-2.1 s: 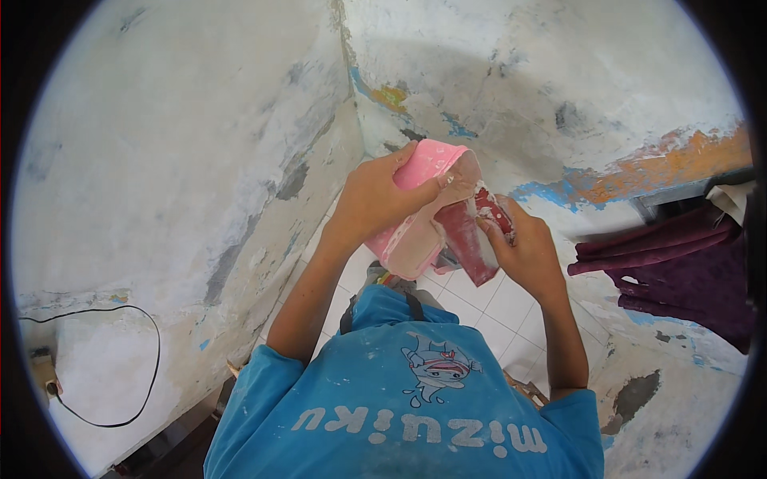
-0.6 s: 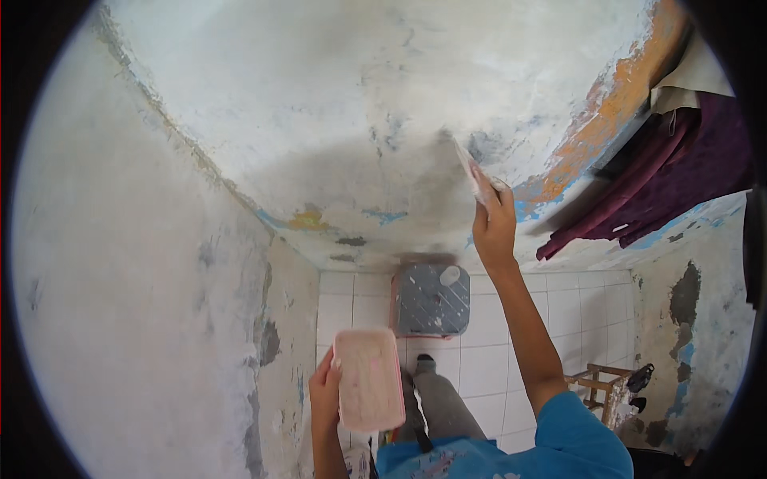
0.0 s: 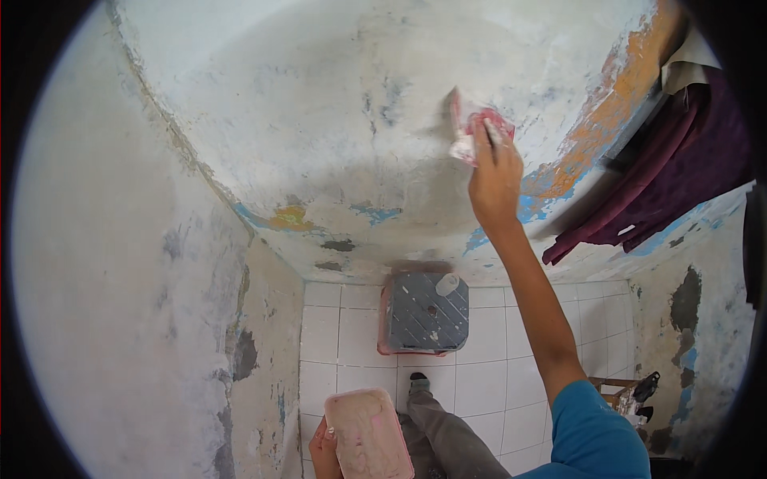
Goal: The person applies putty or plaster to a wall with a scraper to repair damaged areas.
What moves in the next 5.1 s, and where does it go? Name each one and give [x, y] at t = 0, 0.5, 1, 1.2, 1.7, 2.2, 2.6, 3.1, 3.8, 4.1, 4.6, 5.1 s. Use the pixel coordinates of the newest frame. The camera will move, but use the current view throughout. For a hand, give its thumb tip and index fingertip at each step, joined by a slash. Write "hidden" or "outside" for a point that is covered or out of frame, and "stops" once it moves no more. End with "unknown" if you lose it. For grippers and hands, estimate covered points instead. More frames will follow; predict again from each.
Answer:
pink plastic putty tub: [368, 436] [362, 452] [359, 456] [360, 456] [367, 450] [367, 450] [351, 454] [344, 401] [363, 364] [329, 352] [273, 333] [270, 329]
red plastic scraper: [477, 127] [472, 130] [485, 137] [462, 180] [453, 186] [408, 138] [392, 297] [476, 349] [360, 347] [324, 337] [268, 289] [222, 344]
left hand: [332, 419]/[333, 406] [323, 439]/[321, 431] [327, 446]/[325, 431] [326, 441]/[325, 424] [326, 430]/[328, 412] [319, 420]/[324, 401] [306, 450]/[309, 428] [278, 401]/[286, 365] [312, 387]/[295, 337] [280, 378]/[269, 327] [249, 363]/[223, 316] [231, 353]/[224, 305]
right hand: [477, 166]/[472, 130] [472, 165]/[471, 129] [479, 174]/[478, 141] [467, 200]/[462, 171] [456, 205]/[452, 176] [413, 165]/[405, 134] [405, 288]/[402, 277] [502, 338]/[490, 330] [396, 393]/[363, 332] [364, 372]/[327, 321] [291, 324]/[273, 274] [256, 365]/[207, 327]

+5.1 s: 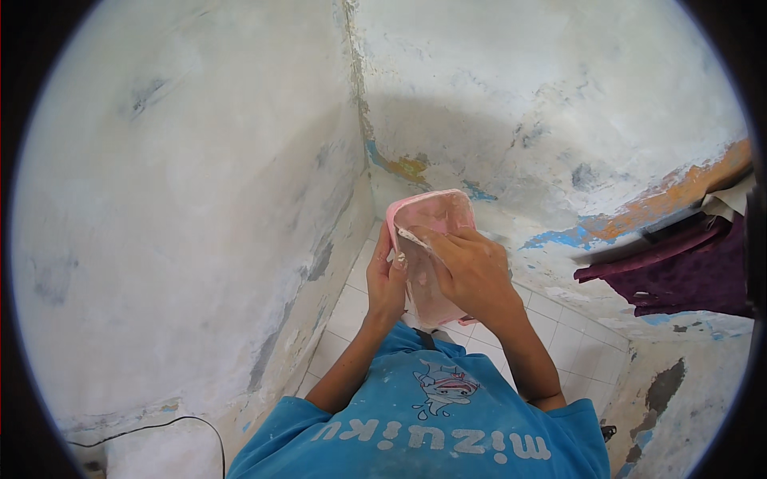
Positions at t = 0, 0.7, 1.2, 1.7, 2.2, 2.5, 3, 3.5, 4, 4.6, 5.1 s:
pink plastic putty tub: [429, 245] [423, 231] [424, 230] [423, 235] [417, 240] [416, 247] [449, 269] [494, 282] [460, 293] [461, 284] [464, 285]
red plastic scraper: [419, 244] [453, 220] [415, 238] [431, 243] [434, 253] [431, 263] [456, 273] [506, 288] [467, 298] [466, 287] [471, 286]
clear plastic cup: [501, 265] [501, 265] [501, 265] [501, 265] [501, 265] [501, 265] [501, 265] [501, 265] [501, 265] [501, 281] [481, 303]
left hand: [403, 252]/[388, 220] [407, 253]/[384, 217] [401, 251]/[379, 215] [392, 246]/[381, 216] [391, 242]/[381, 220] [389, 249]/[381, 229] [418, 264]/[422, 246] [471, 279]/[475, 266] [438, 289]/[448, 284] [443, 281]/[447, 277] [451, 285]/[448, 280]
right hand: [435, 262]/[418, 232] [458, 243]/[463, 212] [431, 257]/[420, 226] [448, 259]/[445, 235] [442, 271]/[449, 243] [435, 272]/[447, 248] [466, 285]/[468, 260] [512, 298]/[515, 274] [500, 283]/[515, 267] [494, 289]/[504, 274] [480, 313]/[486, 296]

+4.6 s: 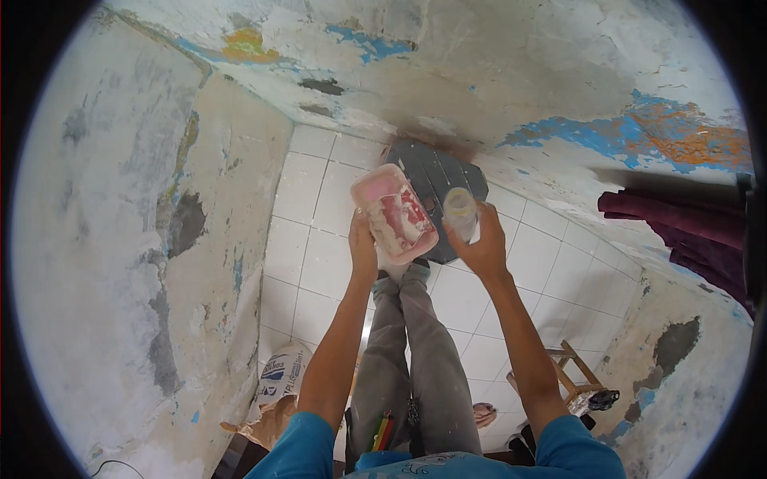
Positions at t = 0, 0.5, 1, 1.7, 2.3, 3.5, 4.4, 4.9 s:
pink plastic putty tub: [394, 214] [405, 212] [402, 213] [383, 216] [382, 217] [183, 257] [166, 257] [193, 266]
red plastic scraper: [404, 219] [417, 212] [412, 213] [392, 219] [402, 217] outside [126, 337] [149, 330]
clear plastic cup: [460, 213] [428, 249] [439, 244] [470, 197] [475, 209] hidden hidden hidden
left hand: [358, 215]/[371, 204] [377, 217]/[380, 204] [372, 217]/[380, 207] [348, 223]/[357, 211] [334, 240]/[347, 211] [130, 344]/[166, 230] [120, 279]/[155, 229] [135, 273]/[185, 237]
right hand: [448, 227]/[466, 199] [429, 265]/[438, 234] [431, 258]/[445, 231] [457, 203]/[479, 183] [464, 222]/[484, 186] unknown

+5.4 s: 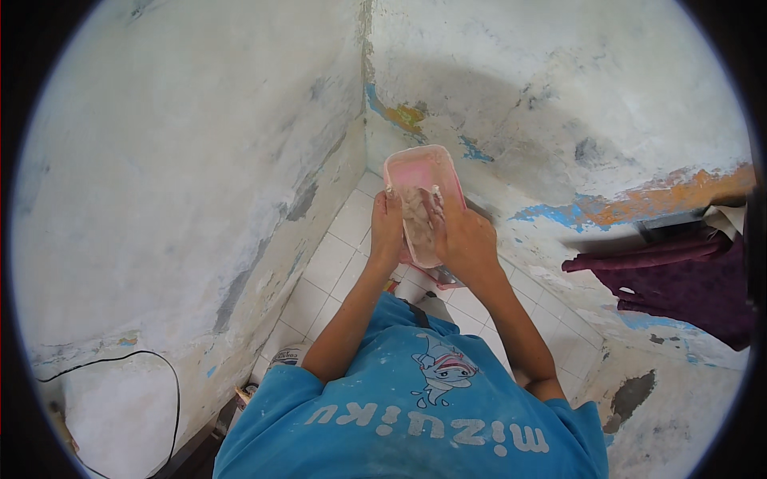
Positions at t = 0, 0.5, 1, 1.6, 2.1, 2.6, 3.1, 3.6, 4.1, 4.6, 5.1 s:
pink plastic putty tub: [423, 204] [419, 205] [419, 198] [421, 199] [425, 197] [424, 199] [431, 202] [437, 207] [455, 192] [461, 193] [462, 188]
red plastic scraper: [430, 212] [424, 205] [424, 206] [421, 204] [442, 185] [433, 200] [428, 199] [443, 203] [458, 193] [482, 177] [472, 194]
left hand: [389, 190]/[403, 192] [383, 190]/[402, 192] [383, 185]/[403, 187] [390, 186]/[410, 189] [393, 185]/[406, 186] [391, 187]/[411, 188] [396, 185]/[417, 179] [399, 189]/[422, 185] [418, 185]/[435, 176] [428, 183]/[444, 175] [433, 182]/[445, 175]
right hand: [442, 222]/[446, 193] [432, 217]/[437, 189] [436, 212]/[438, 192] [435, 209]/[433, 184] [449, 205]/[449, 179] [438, 214]/[442, 184] [439, 207]/[443, 177] [447, 210]/[453, 186] [468, 201]/[471, 176] [486, 187]/[487, 170] [483, 198]/[482, 177]

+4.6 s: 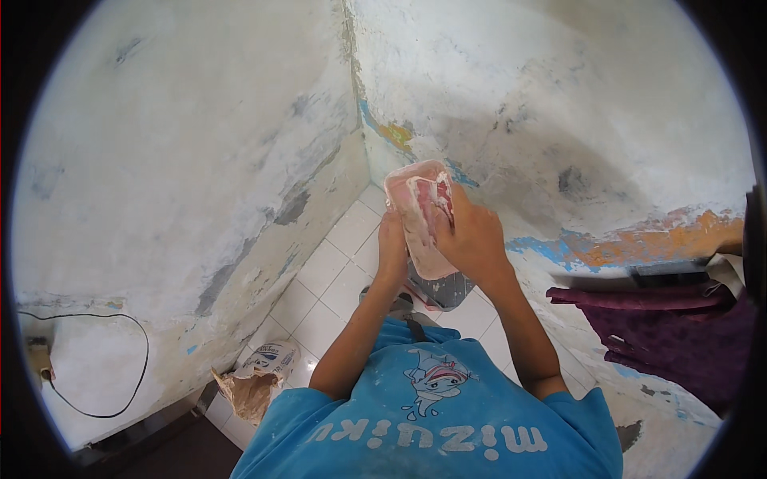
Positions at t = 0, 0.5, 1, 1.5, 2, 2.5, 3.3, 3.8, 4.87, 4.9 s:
pink plastic putty tub: [423, 217] [422, 212] [388, 209] [348, 216] [336, 210] [331, 207] [345, 206] [370, 198] [402, 193] [403, 192]
red plastic scraper: [433, 204] [424, 219] [399, 194] [351, 198] [325, 212] [330, 190] [324, 199] [355, 179] [411, 187] [408, 186]
left hand: [385, 204]/[410, 196] [386, 204]/[409, 197] [348, 201]/[373, 194] [316, 206]/[339, 208] [302, 196]/[327, 198] [299, 188]/[328, 195] [313, 188]/[338, 194] [332, 185]/[354, 187] [373, 181]/[391, 177] [373, 181]/[391, 177]
right hand: [435, 214]/[441, 196] [434, 225]/[438, 203] [410, 208]/[411, 184] [353, 212]/[366, 195] [327, 220]/[341, 195] [331, 201]/[343, 176] [329, 204]/[340, 190] [362, 189]/[369, 163] [418, 190]/[421, 162] [415, 191]/[417, 162]

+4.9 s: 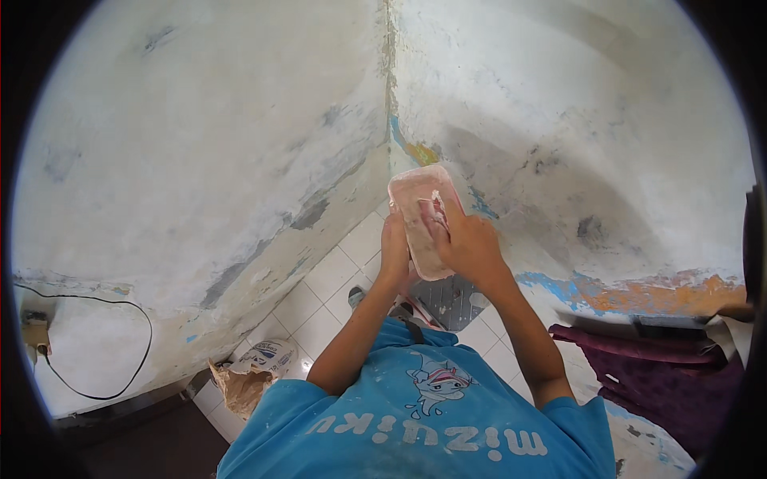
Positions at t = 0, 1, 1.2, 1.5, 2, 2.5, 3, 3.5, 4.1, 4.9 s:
pink plastic putty tub: [427, 220] [415, 226] [411, 227] [417, 229] [413, 226] [391, 220] [367, 216] [346, 215] [343, 215] [376, 223]
red plastic scraper: [433, 217] [408, 222] [429, 214] [415, 207] [406, 204] [399, 198] [352, 191] [336, 194] [350, 219] [367, 213]
left hand: [399, 207]/[417, 204] [387, 216]/[404, 211] [379, 215]/[400, 210] [378, 214]/[404, 208] [374, 213]/[400, 207] [356, 208]/[382, 205] [328, 204]/[354, 198] [316, 200]/[337, 204] [312, 199]/[336, 207] [339, 206]/[367, 203]
right hand: [439, 222]/[445, 194] [417, 227]/[419, 202] [430, 221]/[433, 199] [417, 219]/[420, 192] [412, 216]/[415, 187] [399, 207]/[405, 183] [355, 198]/[363, 176] [338, 204]/[347, 179] [350, 223]/[361, 210] [368, 224]/[379, 203]

